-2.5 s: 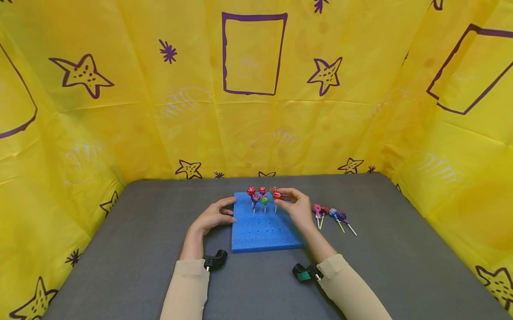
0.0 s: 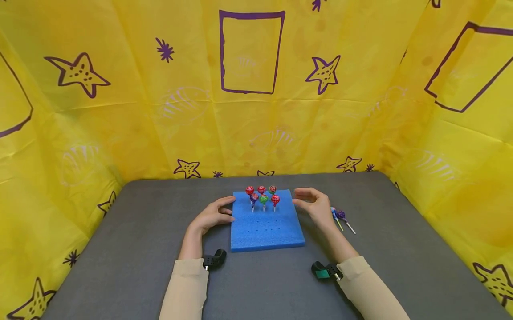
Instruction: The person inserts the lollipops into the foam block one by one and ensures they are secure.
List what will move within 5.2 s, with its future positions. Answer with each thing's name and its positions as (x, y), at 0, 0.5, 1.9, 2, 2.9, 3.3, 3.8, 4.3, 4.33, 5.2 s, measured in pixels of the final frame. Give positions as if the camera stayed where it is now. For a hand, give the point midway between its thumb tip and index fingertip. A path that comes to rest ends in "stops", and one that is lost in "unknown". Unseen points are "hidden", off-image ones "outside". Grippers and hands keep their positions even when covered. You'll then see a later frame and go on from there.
purple-wrapped lollipop: (341, 215) (341, 215) (341, 215) (341, 215) (342, 214) (342, 212) (342, 205) (331, 198) (330, 198) (306, 197)
right hand: (292, 196) (320, 193) (340, 210) (339, 210) (338, 213) (339, 211) (339, 203) (329, 198) (328, 198) (302, 196)

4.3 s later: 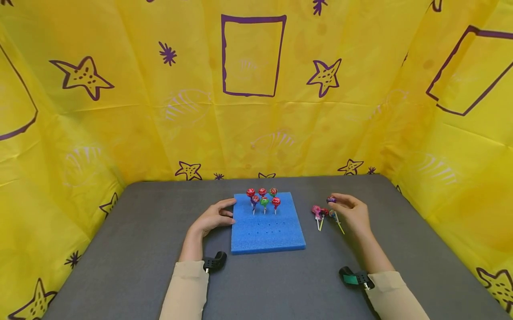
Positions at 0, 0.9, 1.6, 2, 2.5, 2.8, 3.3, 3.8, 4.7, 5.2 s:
purple-wrapped lollipop: (331, 201) (306, 199) (290, 198) (280, 201) (267, 206) (263, 207) (261, 210) stops
right hand: (329, 201) (303, 198) (287, 198) (276, 200) (262, 207) (259, 208) (256, 211) (255, 212) (256, 211) (262, 208)

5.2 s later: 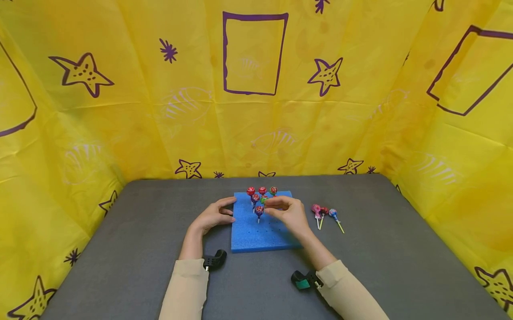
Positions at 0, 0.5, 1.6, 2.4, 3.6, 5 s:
blue, white and red lollipop: (333, 214) (333, 214) (333, 214) (333, 214) (334, 212) (332, 200)
right hand: (262, 207) (278, 200) (317, 197) (332, 206) (331, 212) (329, 199)

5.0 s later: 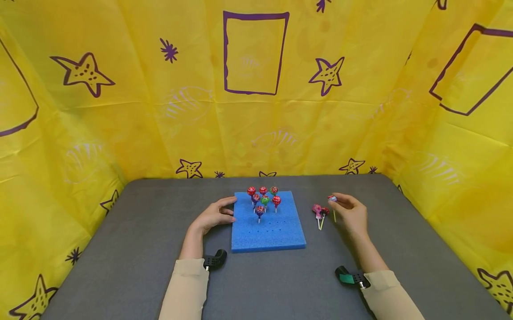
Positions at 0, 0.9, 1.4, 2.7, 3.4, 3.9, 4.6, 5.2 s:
blue, white and red lollipop: (333, 200) (310, 197) (299, 197) (275, 209) (272, 212) stops
right hand: (330, 199) (308, 198) (297, 198) (271, 211) (269, 214) (269, 214) (272, 212) (286, 208)

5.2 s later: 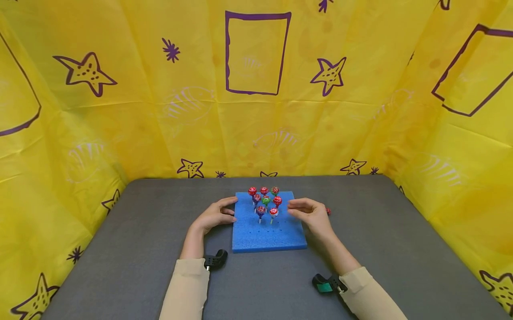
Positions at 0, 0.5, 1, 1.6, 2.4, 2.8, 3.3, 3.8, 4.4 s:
right hand: (287, 208) (307, 204) (324, 203) (326, 207) (324, 211) (324, 212) (324, 211) (326, 206) (319, 204)

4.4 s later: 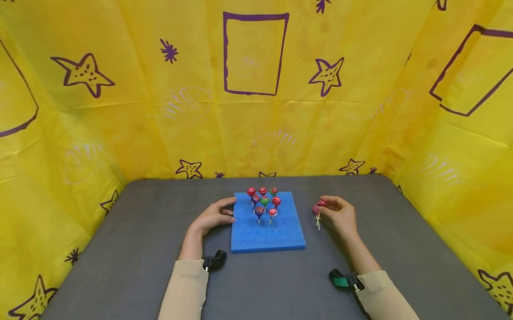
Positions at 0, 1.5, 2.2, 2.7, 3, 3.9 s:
dark red lollipop: (321, 204) (292, 204) (284, 207) (281, 210) stops
right hand: (318, 204) (288, 204) (279, 207) (277, 210) stops

